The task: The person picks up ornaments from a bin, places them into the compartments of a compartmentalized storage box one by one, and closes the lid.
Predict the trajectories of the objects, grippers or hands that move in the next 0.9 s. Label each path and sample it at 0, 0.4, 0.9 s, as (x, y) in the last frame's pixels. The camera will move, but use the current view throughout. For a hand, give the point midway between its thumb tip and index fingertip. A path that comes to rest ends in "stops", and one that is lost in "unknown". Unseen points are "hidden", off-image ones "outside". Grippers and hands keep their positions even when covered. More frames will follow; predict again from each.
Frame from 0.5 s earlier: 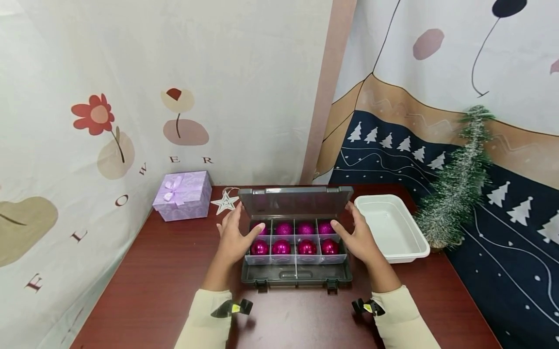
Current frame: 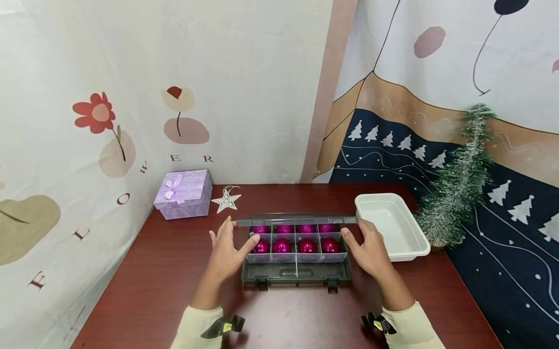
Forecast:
left hand: (240, 231) (241, 245) (243, 256)
right hand: (342, 223) (340, 241) (338, 255)

